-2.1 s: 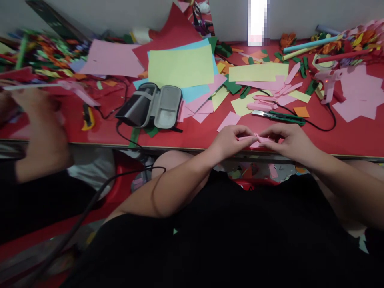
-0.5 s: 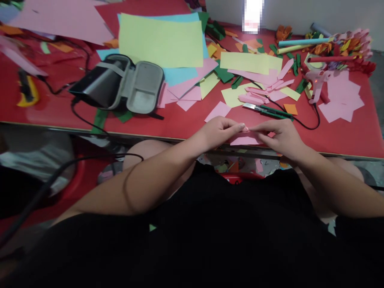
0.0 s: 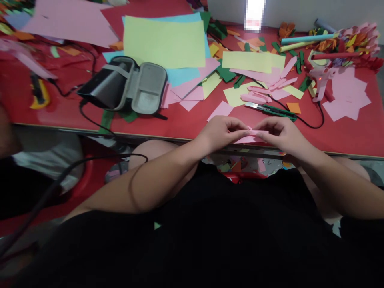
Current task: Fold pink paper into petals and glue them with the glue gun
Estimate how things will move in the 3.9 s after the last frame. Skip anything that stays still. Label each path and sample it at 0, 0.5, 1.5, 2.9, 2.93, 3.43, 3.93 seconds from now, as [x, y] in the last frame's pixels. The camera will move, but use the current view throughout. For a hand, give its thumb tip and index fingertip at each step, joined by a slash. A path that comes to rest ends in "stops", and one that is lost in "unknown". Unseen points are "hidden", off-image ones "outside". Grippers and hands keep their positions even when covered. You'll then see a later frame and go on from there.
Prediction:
pink paper rectangle: [247, 140] [247, 140] [247, 140] [246, 121] [246, 121] [251, 128] [251, 115]
left hand: [251, 132]/[249, 134] [249, 133]/[244, 138] [251, 135]/[247, 139] [250, 125]/[247, 130] [249, 125]/[246, 130] [248, 132]/[251, 132] [247, 122]/[238, 120]
right hand: [248, 135]/[252, 134] [249, 133]/[257, 137] [248, 134]/[253, 140] [253, 127]/[259, 127] [253, 127]/[260, 127] [251, 131]/[257, 129] [254, 125]/[262, 124]

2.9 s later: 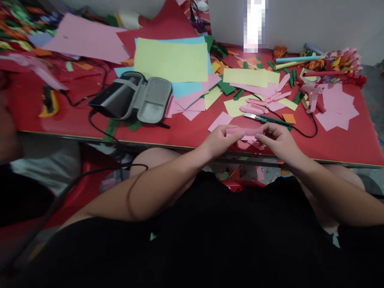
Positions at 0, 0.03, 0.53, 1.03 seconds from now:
left hand: [248, 134]/[245, 139] [248, 134]/[244, 139] [247, 141]/[249, 140] [246, 131]/[237, 129]

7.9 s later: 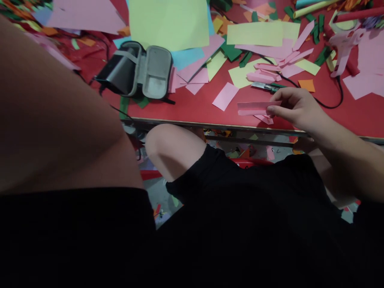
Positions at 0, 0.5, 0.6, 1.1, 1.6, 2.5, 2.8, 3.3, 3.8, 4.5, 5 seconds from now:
pink paper rectangle: [256, 109] [256, 109] [256, 109] [267, 100] [267, 99] [264, 105] [263, 103] [262, 104] [264, 103] [265, 102] [267, 100]
right hand: [261, 112]/[270, 108] [261, 113]/[269, 108] [261, 113]/[270, 108] [262, 106]/[272, 104] [265, 106]/[273, 102] [261, 105]/[265, 108] [262, 103]/[266, 107] [261, 106]/[268, 108] [260, 105]/[266, 108] [265, 100]/[270, 104] [265, 101]/[272, 101]

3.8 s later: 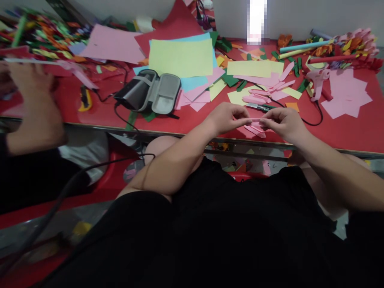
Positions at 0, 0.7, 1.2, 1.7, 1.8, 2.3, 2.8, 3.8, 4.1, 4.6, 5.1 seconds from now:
pink paper rectangle: [256, 120] [256, 120] [258, 118] [260, 118] [260, 119] [256, 121] [256, 120] [256, 122] [260, 127] stops
left hand: [252, 122]/[249, 124] [247, 118]/[248, 123] [252, 120]/[254, 118] [261, 124]/[256, 124] [263, 125]/[257, 129] [260, 125]/[258, 122] [256, 125]/[259, 112] unknown
right hand: [253, 121]/[258, 124] [257, 117]/[262, 121] [256, 118]/[263, 118] [255, 120]/[260, 115] [255, 120]/[260, 111] [252, 121]/[262, 118] [253, 118]/[264, 120] [255, 121]/[266, 121] [258, 118]/[270, 114] [254, 115]/[261, 110] [251, 113]/[259, 109]

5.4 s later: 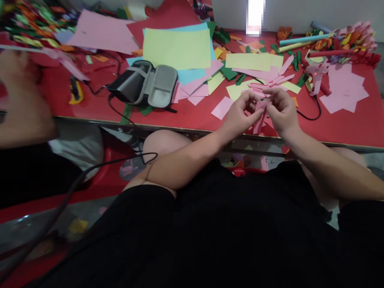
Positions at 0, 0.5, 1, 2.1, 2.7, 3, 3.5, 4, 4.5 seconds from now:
pink paper rectangle: [260, 116] [256, 119] [262, 120] [260, 123] [257, 125] [257, 124] [257, 122] [256, 123] [260, 122]
left hand: [268, 109]/[256, 106] [262, 105]/[252, 107] [270, 108]/[254, 121] [262, 103]/[254, 118] [262, 101]/[254, 120] [263, 105]/[255, 122] [260, 103]/[253, 118] [265, 102]/[257, 113] [266, 106]/[258, 114]
right hand: [255, 103]/[260, 94] [254, 107]/[263, 101] [256, 106]/[264, 100] [261, 109]/[255, 111] [259, 112]/[254, 111] [253, 110]/[265, 111] [254, 108]/[260, 113] stops

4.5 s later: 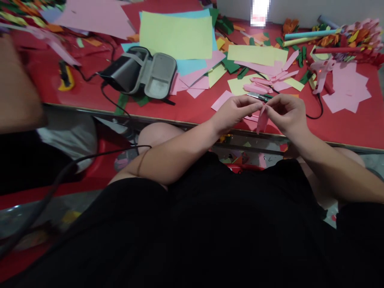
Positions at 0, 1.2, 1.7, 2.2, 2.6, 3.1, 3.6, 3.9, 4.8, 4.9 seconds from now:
pink paper rectangle: [262, 118] [262, 119] [260, 122] [260, 121] [258, 126] [262, 117] [267, 112] [260, 124] [259, 120] [259, 120]
left hand: [270, 102]/[260, 110] [272, 105]/[259, 111] [269, 110]/[259, 112] [267, 111]/[259, 112] [269, 114]/[258, 115] [265, 99]/[252, 106] [261, 124]/[254, 123] [267, 117]/[253, 129] [267, 98]/[261, 116] [266, 96]/[258, 117]
right hand: [255, 107]/[265, 111] [256, 110]/[265, 112] [256, 110]/[263, 112] [256, 109]/[263, 112] [253, 110]/[261, 112] [251, 119]/[262, 111] [264, 101]/[271, 97] [255, 113]/[261, 104] [260, 110]/[257, 111] [259, 111]/[257, 112]

